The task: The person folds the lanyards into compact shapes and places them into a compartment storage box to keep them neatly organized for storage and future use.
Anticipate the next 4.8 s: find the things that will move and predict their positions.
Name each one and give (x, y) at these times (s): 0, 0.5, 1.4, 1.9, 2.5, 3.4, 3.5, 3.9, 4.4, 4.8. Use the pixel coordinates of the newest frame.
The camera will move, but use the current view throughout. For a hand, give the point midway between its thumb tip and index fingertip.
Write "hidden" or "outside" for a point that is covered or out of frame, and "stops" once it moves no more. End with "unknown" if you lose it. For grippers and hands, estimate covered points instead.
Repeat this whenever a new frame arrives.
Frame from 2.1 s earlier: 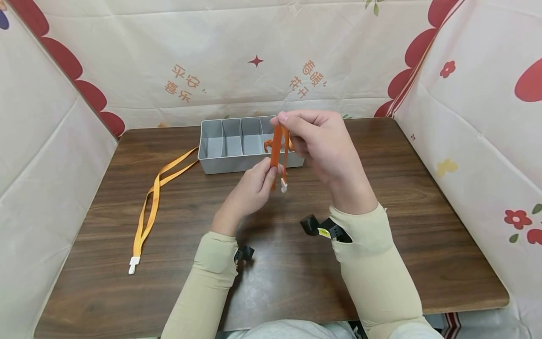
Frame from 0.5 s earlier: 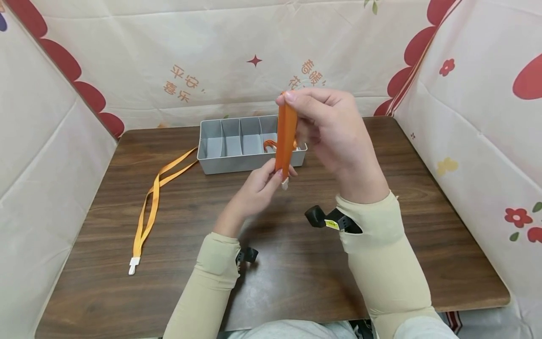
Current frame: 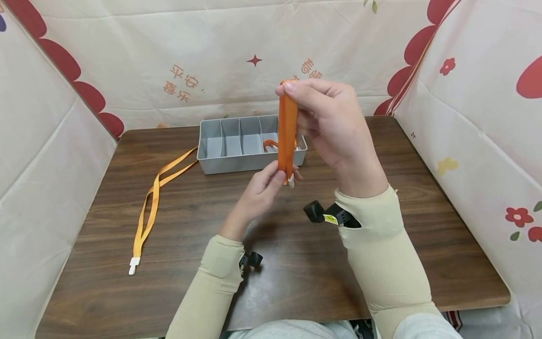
orange lanyard with white clip: (287, 133) (288, 129) (295, 128) (298, 124) (300, 120) (295, 131) (295, 132) (294, 133) (297, 127) (297, 126)
left hand: (303, 172) (308, 175) (305, 184) (294, 176) (283, 171) (290, 150) (292, 148) (301, 163) (299, 173) (307, 177)
right hand: (290, 90) (289, 88) (312, 84) (331, 74) (339, 73) (310, 87) (309, 88) (304, 90) (308, 81) (306, 80)

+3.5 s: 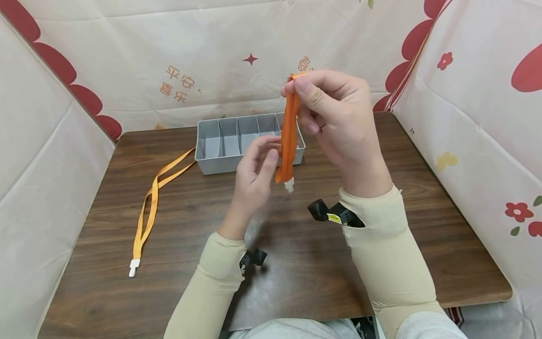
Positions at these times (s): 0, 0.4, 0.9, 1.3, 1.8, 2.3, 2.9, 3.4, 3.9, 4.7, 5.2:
orange lanyard with white clip: (289, 131) (289, 132) (292, 126) (292, 124) (292, 122) (292, 120) (298, 124) (295, 119) (294, 119) (292, 115) (287, 121)
left hand: (288, 147) (297, 162) (296, 172) (304, 176) (304, 175) (295, 169) (298, 174) (303, 171) (299, 173) (300, 162) (295, 168)
right hand: (302, 86) (297, 89) (301, 78) (299, 78) (305, 74) (308, 74) (313, 71) (309, 72) (309, 71) (302, 69) (298, 72)

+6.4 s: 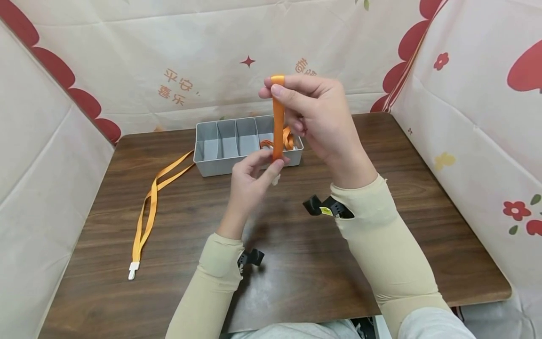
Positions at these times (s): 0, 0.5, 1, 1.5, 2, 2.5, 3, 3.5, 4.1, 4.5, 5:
orange lanyard with white clip: (278, 127) (278, 129) (279, 132) (257, 155) (251, 146) (252, 146) (256, 149) (257, 149) (257, 150) (260, 150) (264, 150)
left hand: (292, 158) (292, 151) (293, 159) (272, 144) (260, 126) (264, 124) (270, 129) (272, 128) (268, 130) (269, 136) (271, 138)
right hand: (276, 87) (275, 88) (280, 88) (279, 131) (271, 169) (265, 171) (266, 163) stops

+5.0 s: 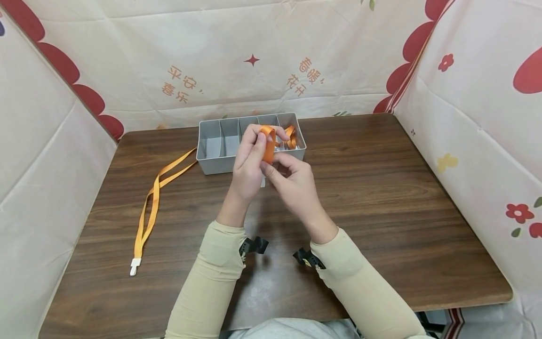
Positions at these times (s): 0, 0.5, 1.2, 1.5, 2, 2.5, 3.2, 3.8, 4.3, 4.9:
orange lanyard with white clip: (268, 149) (267, 149) (268, 151) (268, 152) (265, 155) (266, 154) (264, 153) (261, 157) (262, 156) (265, 154)
right hand: (269, 165) (267, 159) (270, 160) (268, 160) (274, 160) (284, 151) (268, 169) (270, 167) (270, 168) (275, 162)

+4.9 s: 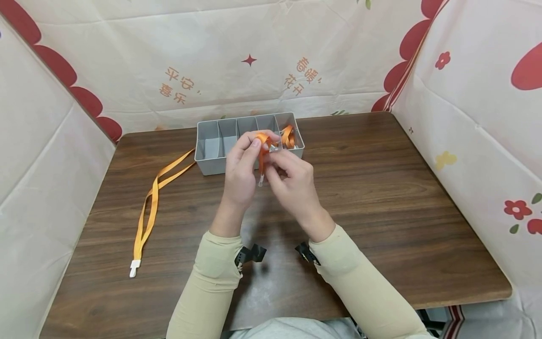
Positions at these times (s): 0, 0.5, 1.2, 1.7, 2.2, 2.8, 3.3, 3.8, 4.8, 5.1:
left hand: (272, 145) (272, 143) (276, 135) (283, 141) (282, 142) (280, 144) (276, 148) (275, 144) (279, 140) (280, 144)
right hand: (273, 162) (265, 170) (271, 163) (278, 161) (276, 164) (280, 163) (288, 164) (287, 163) (280, 165) (276, 167)

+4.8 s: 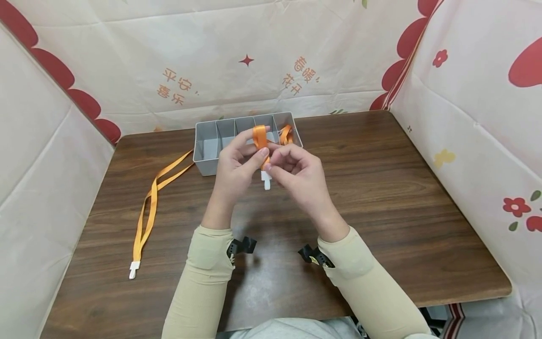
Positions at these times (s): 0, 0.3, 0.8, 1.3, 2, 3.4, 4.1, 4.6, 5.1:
orange lanyard with white clip: (263, 148) (262, 150) (265, 156) (268, 160) (272, 160) (264, 145) stops
left hand: (277, 140) (277, 143) (277, 149) (277, 158) (282, 153) (274, 134) (277, 141) stops
right hand: (277, 164) (273, 166) (281, 164) (276, 155) (279, 156) (281, 144) (280, 150) stops

